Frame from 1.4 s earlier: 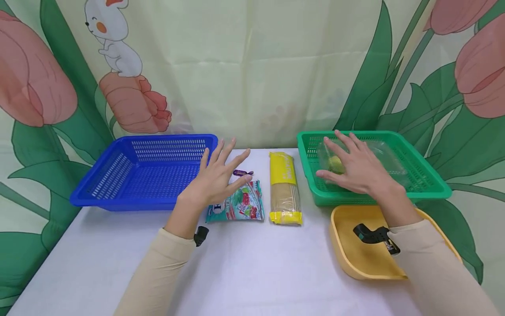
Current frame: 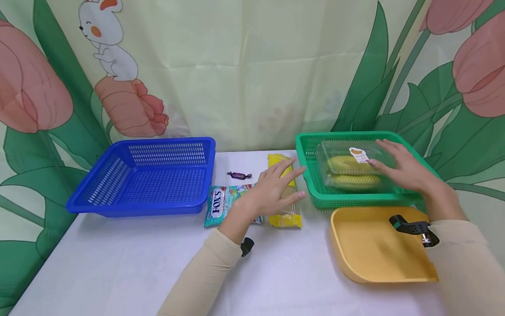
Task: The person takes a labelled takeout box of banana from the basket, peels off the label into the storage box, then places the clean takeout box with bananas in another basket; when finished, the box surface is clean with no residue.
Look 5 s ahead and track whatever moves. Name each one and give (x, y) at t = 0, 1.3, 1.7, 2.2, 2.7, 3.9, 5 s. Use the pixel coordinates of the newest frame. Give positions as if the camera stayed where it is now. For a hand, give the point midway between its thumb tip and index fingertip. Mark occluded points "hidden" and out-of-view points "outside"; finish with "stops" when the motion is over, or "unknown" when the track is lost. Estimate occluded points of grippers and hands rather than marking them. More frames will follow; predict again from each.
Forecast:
clear plastic takeout box of bananas: (353, 165) (353, 165) (353, 165) (353, 165) (367, 164) (402, 146) (301, 169)
white sticker label with banana picture: (359, 155) (359, 155) (359, 155) (359, 155) (362, 153) (364, 132) (298, 151)
left hand: (309, 181) (321, 182) (320, 184) (321, 186) (321, 186) (308, 182) (255, 164)
right hand: (378, 151) (388, 155) (390, 156) (393, 156) (405, 150) (416, 131) (346, 149)

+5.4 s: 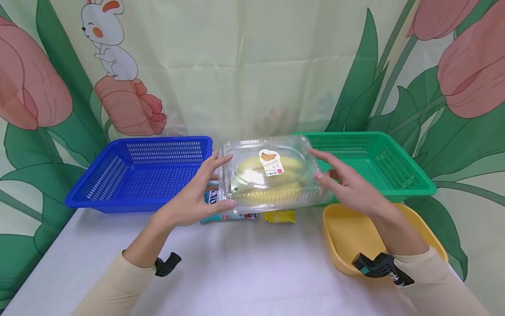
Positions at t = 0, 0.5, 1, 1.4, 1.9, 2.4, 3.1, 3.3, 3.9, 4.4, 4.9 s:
clear plastic takeout box of bananas: (270, 174) (257, 193) (253, 211) (250, 225) (248, 234) (244, 241) (244, 244) stops
white sticker label with banana picture: (271, 162) (259, 181) (255, 198) (252, 212) (249, 222) (246, 228) (244, 232) stops
left hand: (236, 179) (222, 202) (219, 220) (217, 232) (214, 240) (212, 245) (211, 246) (212, 245) (219, 243) (221, 244) unknown
right hand: (316, 163) (303, 191) (300, 209) (297, 223) (293, 234) (291, 242) (282, 239) (281, 239) (280, 240) (279, 240) (267, 235)

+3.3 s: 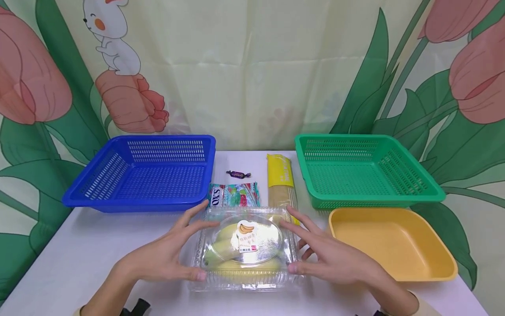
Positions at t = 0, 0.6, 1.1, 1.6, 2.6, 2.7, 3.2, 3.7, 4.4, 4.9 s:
right hand: (287, 244) (286, 245) (285, 245) (272, 240) (255, 254) (254, 254) (255, 255) (256, 246) (252, 251) (252, 244)

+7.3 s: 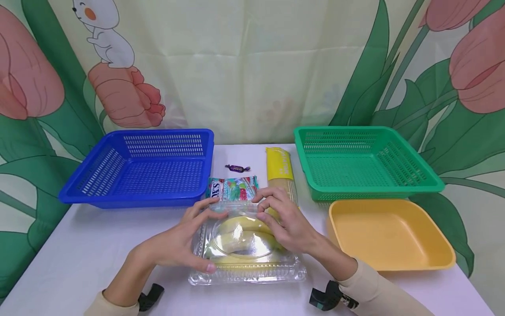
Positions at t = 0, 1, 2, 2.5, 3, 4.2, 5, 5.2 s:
white sticker label with banana picture: hidden (293, 205) (348, 197) (367, 202) (382, 208) (393, 204) (378, 213) (375, 218)
right hand: (261, 219) (305, 204) (359, 199) (378, 204) (394, 213) (405, 208) (387, 221) (382, 224)

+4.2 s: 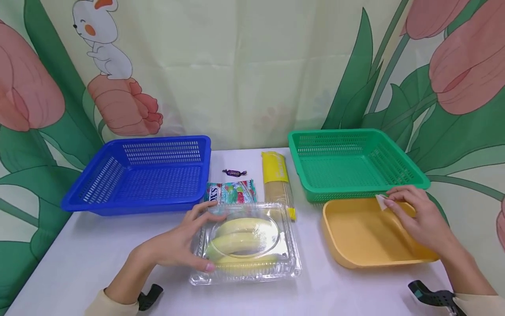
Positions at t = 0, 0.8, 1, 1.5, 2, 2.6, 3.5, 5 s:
white sticker label with banana picture: (382, 202) (368, 211) (366, 216) stops
right hand: (393, 205) (377, 217) (373, 221) (371, 228) (371, 225) (367, 223) (365, 226) (356, 210)

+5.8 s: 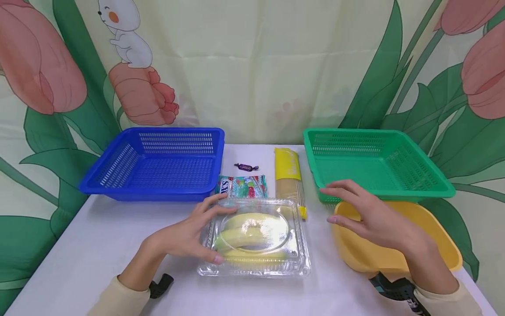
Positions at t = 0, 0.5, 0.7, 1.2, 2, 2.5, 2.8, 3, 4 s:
clear plastic takeout box of bananas: (254, 237) (254, 236) (255, 237) (254, 237) (253, 236) (254, 237) (258, 239) (259, 239) (258, 206)
left hand: (231, 234) (232, 234) (232, 234) (231, 233) (230, 233) (221, 242) (225, 245) (227, 246) (224, 222)
right hand: (329, 209) (310, 215) (303, 218) (294, 226) (291, 235) (292, 238) (298, 245) (299, 243) (303, 216)

